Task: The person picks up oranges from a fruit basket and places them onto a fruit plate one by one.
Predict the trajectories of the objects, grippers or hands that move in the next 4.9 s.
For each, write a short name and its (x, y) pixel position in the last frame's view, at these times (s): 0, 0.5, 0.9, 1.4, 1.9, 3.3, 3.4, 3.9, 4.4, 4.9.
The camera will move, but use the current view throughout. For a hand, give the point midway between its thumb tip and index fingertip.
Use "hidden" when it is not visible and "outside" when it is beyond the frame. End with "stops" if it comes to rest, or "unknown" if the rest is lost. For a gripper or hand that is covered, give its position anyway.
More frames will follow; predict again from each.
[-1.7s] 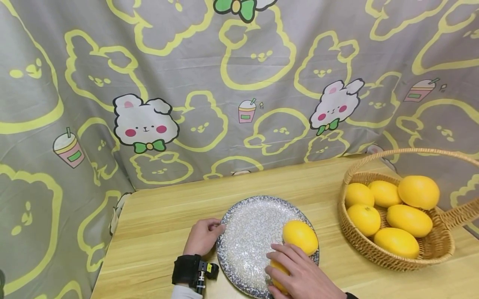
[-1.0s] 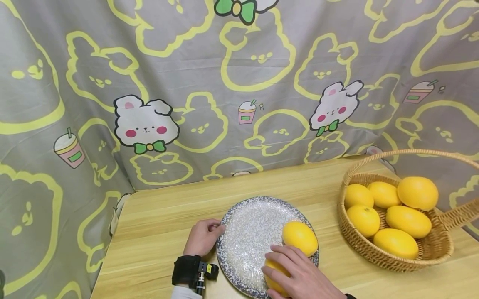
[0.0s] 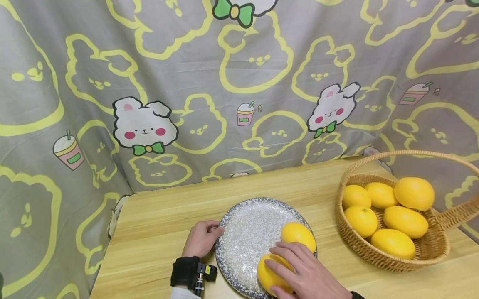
right hand: (271, 277) (279, 269) (289, 263) (308, 256) (335, 240) (360, 222) (362, 221) (366, 220) (359, 218) (357, 221)

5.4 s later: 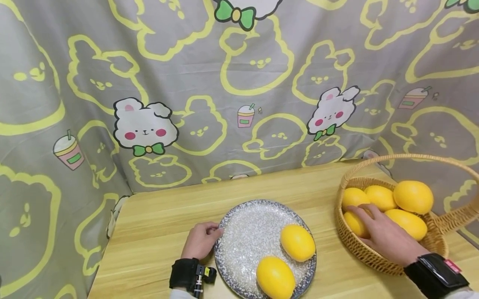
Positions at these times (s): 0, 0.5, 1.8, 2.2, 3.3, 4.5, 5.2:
yellow orange: (358, 223) (358, 223) (358, 222) (358, 224) (362, 221) (366, 213) (349, 220)
right hand: (355, 224) (355, 224) (356, 224) (355, 225) (359, 223) (364, 217) (345, 224)

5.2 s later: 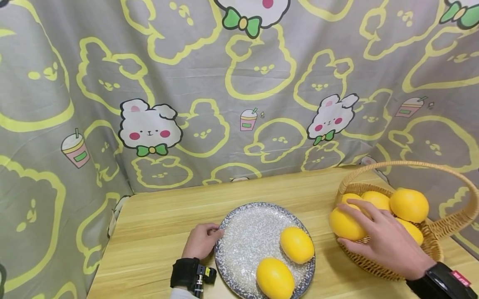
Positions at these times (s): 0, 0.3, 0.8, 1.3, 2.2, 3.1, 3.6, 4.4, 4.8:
yellow orange: (348, 222) (337, 230) (328, 243) (321, 256) (313, 265) (304, 269) (301, 270) stops
right hand: (344, 226) (333, 234) (322, 247) (315, 259) (306, 267) (297, 274) (294, 274) (292, 272) (298, 271)

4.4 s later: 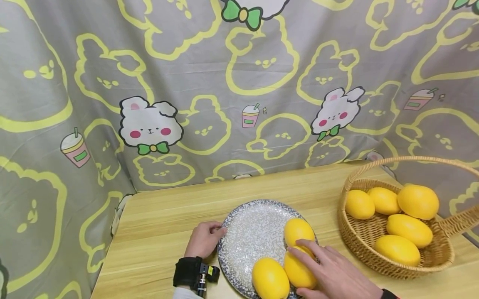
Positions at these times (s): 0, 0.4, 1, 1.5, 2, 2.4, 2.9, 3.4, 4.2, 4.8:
right hand: (296, 271) (303, 270) (316, 267) (323, 261) (328, 258) (332, 256) (341, 254) (352, 249) (369, 242) (380, 244)

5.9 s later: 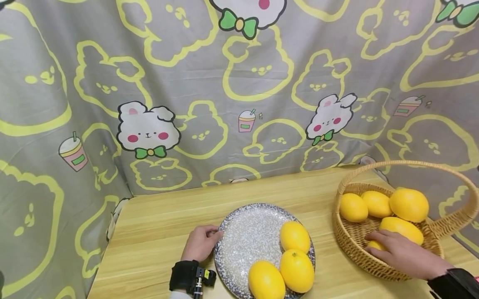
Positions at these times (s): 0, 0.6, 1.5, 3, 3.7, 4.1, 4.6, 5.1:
oval yellow orange: (387, 252) (387, 252) (387, 252) (391, 248) (392, 246) (393, 244) (385, 239) (365, 232)
right hand: (370, 245) (370, 247) (371, 247) (376, 243) (378, 239) (378, 238) (371, 233) (352, 229)

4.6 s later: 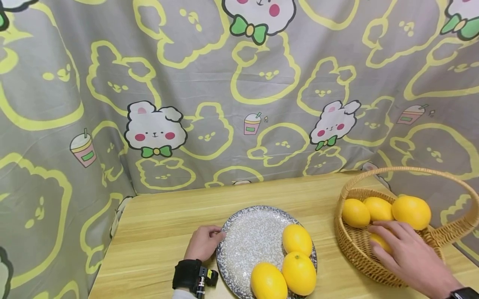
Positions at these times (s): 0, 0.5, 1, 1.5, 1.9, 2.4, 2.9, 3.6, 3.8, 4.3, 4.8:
oval yellow orange: (388, 244) (369, 236) (341, 227) (320, 217) (305, 215) (294, 213) (287, 210) (280, 213) (279, 215) stops
right hand: (373, 238) (355, 233) (329, 225) (311, 216) (297, 213) (286, 210) (278, 208) (271, 210) (270, 212) stops

